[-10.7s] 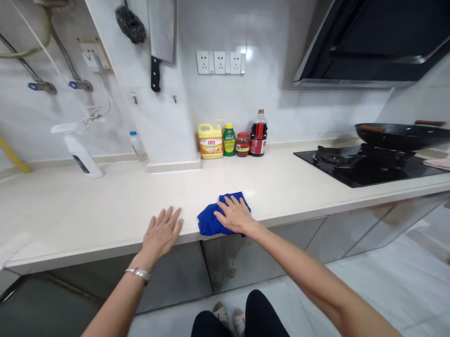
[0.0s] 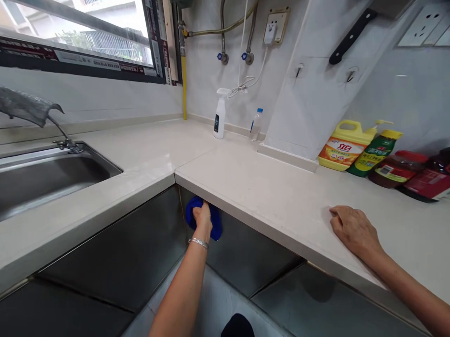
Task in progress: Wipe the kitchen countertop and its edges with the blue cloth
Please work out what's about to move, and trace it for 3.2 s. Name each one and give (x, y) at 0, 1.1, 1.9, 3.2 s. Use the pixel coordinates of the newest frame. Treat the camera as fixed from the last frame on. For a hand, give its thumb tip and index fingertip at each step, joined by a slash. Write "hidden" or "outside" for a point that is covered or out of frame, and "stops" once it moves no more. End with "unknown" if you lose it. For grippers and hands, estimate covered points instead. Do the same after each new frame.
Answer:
blue cloth: (203, 217) (198, 211) (260, 252) (286, 266)
left hand: (207, 202)/(203, 209) (202, 196)/(199, 200) (274, 232)/(258, 246) (295, 259)/(290, 272)

